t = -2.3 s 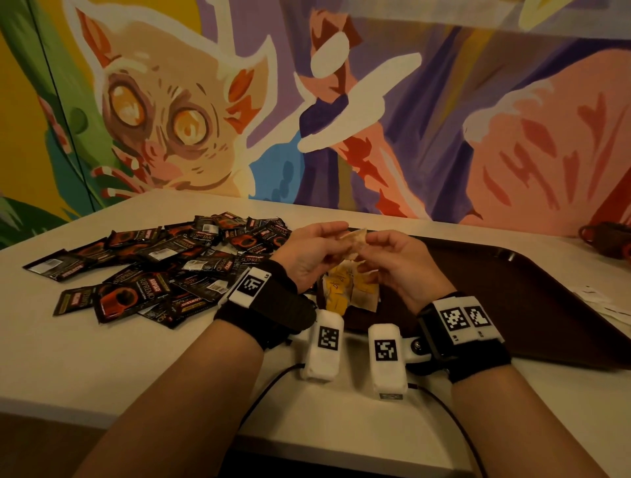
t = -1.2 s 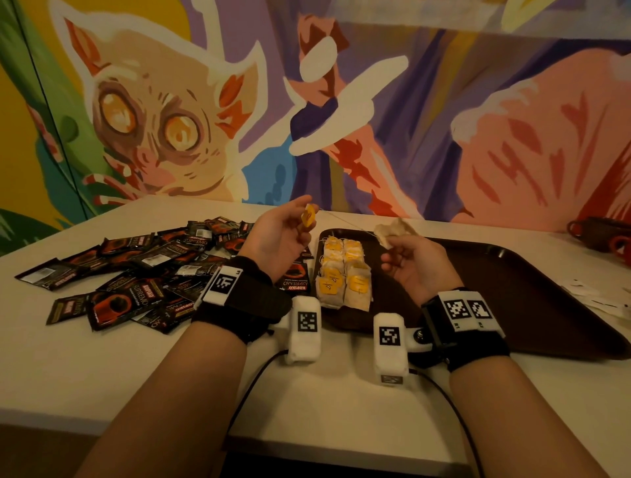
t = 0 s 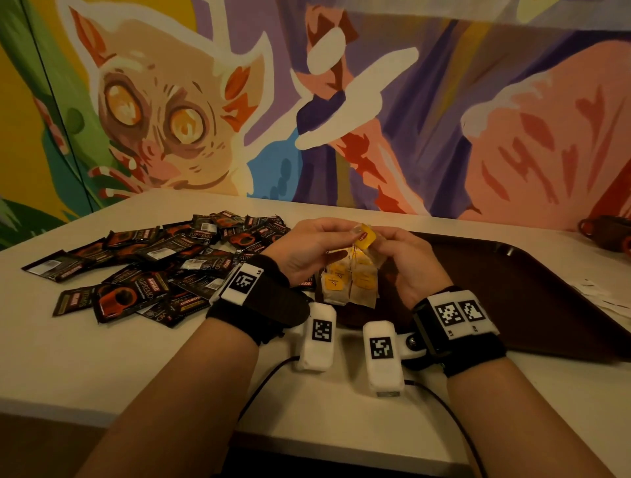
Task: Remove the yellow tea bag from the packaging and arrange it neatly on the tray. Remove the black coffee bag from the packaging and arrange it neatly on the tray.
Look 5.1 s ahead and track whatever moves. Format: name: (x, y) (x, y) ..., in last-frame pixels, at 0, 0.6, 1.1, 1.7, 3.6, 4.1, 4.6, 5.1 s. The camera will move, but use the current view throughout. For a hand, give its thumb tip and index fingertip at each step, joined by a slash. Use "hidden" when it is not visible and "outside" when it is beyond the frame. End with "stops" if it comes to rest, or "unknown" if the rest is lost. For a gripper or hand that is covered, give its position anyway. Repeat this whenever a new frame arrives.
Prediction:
yellow-tagged tea bag: (368, 246) (359, 251) (364, 291) (367, 292) hidden hidden hidden hidden
bunch of black coffee sachets: hidden hidden hidden hidden hidden hidden (270, 226) (301, 191)
left hand: (357, 235)/(366, 230) (353, 246)/(354, 222) (360, 255)/(363, 251) (353, 239)/(358, 256) unknown
right hand: (367, 239)/(365, 231) (360, 232)/(353, 231) (369, 284)/(359, 268) (382, 285)/(370, 277) unknown

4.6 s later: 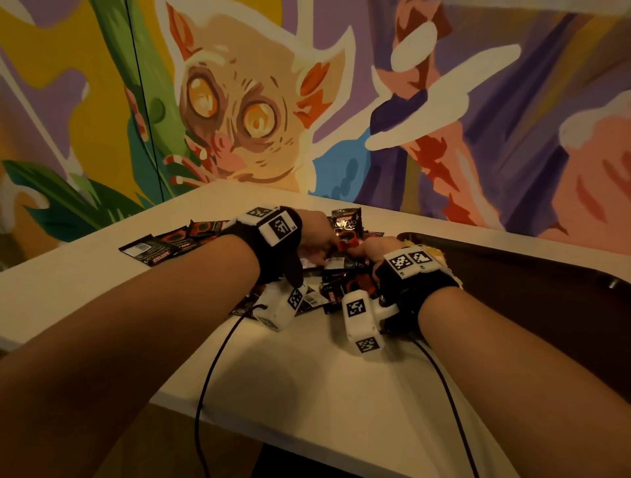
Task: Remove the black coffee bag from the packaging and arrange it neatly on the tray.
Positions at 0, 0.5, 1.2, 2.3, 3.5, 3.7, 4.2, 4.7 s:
bunch of black coffee sachets: (346, 229) (390, 197) (458, 227) (454, 232) (456, 227) (452, 233) (445, 242) (437, 227)
left hand: (338, 244)/(335, 247) (376, 162)/(368, 183) (462, 209)/(462, 206) (456, 231)/(440, 199) (440, 224)/(437, 186) (441, 231)/(437, 191) (424, 203)/(422, 191) (455, 199)/(463, 206)
right hand: (346, 252)/(350, 247) (387, 213)/(388, 197) (469, 245)/(473, 256) (465, 217)/(468, 203) (477, 231)/(469, 217) (467, 230)/(456, 218) (452, 241)/(441, 227) (431, 220)/(451, 191)

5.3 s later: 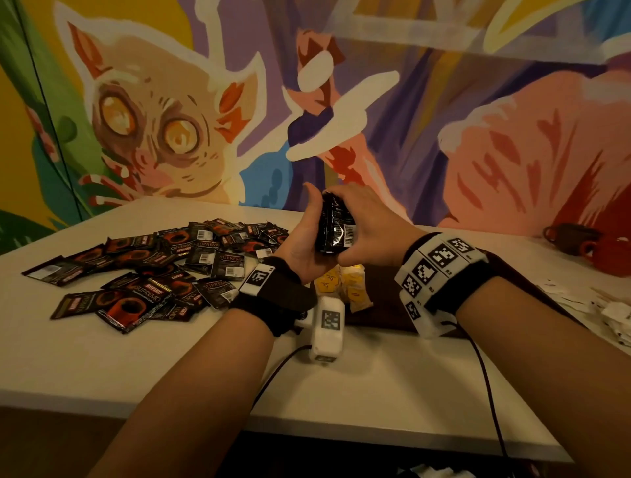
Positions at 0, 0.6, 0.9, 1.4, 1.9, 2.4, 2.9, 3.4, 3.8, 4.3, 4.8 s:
dark brown tray: (454, 294) (454, 294) (454, 294) (450, 289) (429, 312) (432, 316) stops
bunch of black coffee sachets: (334, 225) (341, 206) (326, 207) (307, 226) (288, 246) (295, 201) (298, 207) (314, 200) (323, 214) (311, 219) (311, 217)
black coffee sachet: hidden hidden (381, 210) (420, 220) (359, 255) (351, 264) stops
black coffee sachet: hidden hidden hidden hidden hidden hidden hidden (332, 194) (356, 209) (380, 264) (375, 266)
left hand: (315, 181)/(354, 196) (352, 210)/(352, 193) (351, 219)/(337, 221) (317, 271)/(309, 262) (288, 283)/(272, 271) (316, 184)/(311, 197) (303, 173)/(316, 198) (332, 194)/(332, 193) (345, 201)/(350, 206) (319, 193)/(326, 205) (316, 189)/(324, 204)
right hand: (332, 257)/(323, 195) (356, 201)/(366, 180) (384, 216)/(380, 199) (414, 218)/(410, 215) (372, 251)/(370, 248) (369, 271)/(357, 271) (353, 271)/(349, 270) (371, 210)/(360, 213) (363, 230)/(362, 223) (393, 266)/(389, 265) (390, 274)/(390, 269)

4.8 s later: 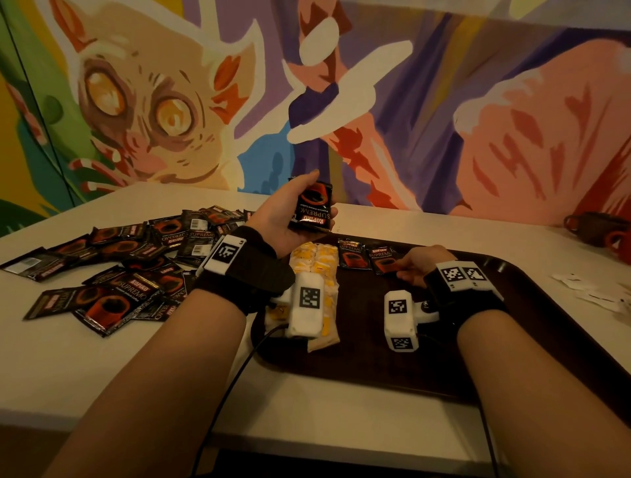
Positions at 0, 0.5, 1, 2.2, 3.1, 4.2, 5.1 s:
bunch of black coffee sachets: (313, 206) (315, 207) (316, 206) (322, 208) (331, 226) (315, 215) (308, 209)
black coffee sachet: hidden hidden hidden (341, 202) (367, 236) (347, 224) (354, 252)
left hand: (319, 174)/(328, 190) (322, 174)/(331, 191) (322, 174)/(334, 192) (335, 195)/(341, 193) (354, 198)/(369, 212) (339, 211)/(340, 210) (312, 175)/(325, 195)
right hand: (399, 267)/(398, 261) (400, 260)/(400, 255) (366, 264)/(352, 260) (361, 220)/(354, 225) (382, 216)/(375, 192) (353, 236)/(348, 232) (369, 262)/(369, 256)

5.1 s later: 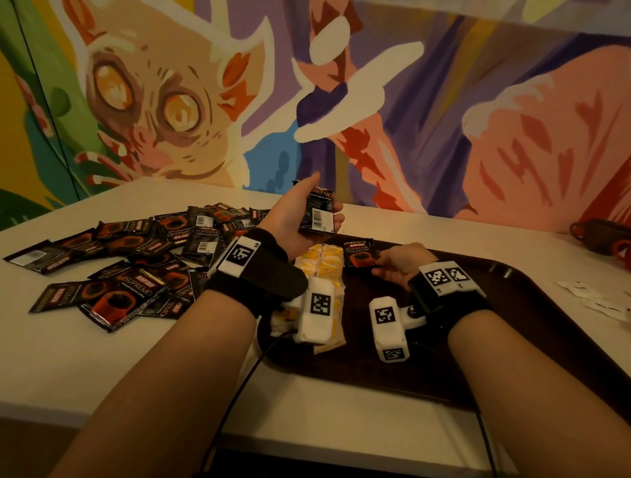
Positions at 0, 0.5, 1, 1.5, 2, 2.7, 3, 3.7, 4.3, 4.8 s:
bunch of black coffee sachets: (317, 209) (318, 210) (320, 212) (331, 207) (332, 205) (334, 198) (323, 198) (330, 214) (325, 214) (323, 211)
black coffee sachet: hidden hidden hidden (346, 209) (365, 201) (380, 203) (368, 199) (395, 258) (391, 261) (392, 265)
left hand: (321, 175)/(334, 195) (323, 175)/(335, 196) (324, 176)/(338, 196) (342, 190)/(358, 196) (334, 171)/(357, 190) (368, 208)/(364, 203) (353, 206)/(350, 198) (334, 171)/(355, 199) (316, 175)/(349, 203) (316, 185)/(352, 199)
right hand: (375, 264)/(375, 258) (370, 248)/(372, 254) (374, 267)/(372, 258) (373, 210)/(367, 214) (375, 220)/(376, 204) (369, 235)/(356, 211) (402, 190)/(376, 199) (410, 264)/(415, 260) (402, 264)/(408, 265) (402, 235)/(401, 243)

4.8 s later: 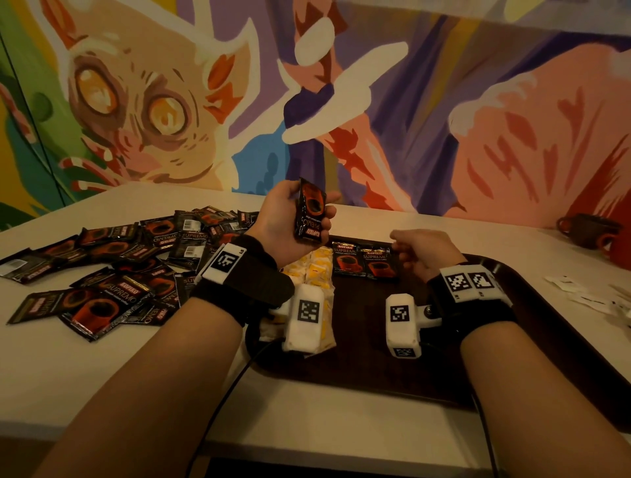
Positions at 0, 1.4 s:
bunch of black coffee sachets: (310, 212) (358, 239)
left hand: (301, 186)/(338, 200) (324, 211)/(334, 203)
right hand: (390, 234)/(389, 242) (369, 247)/(375, 232)

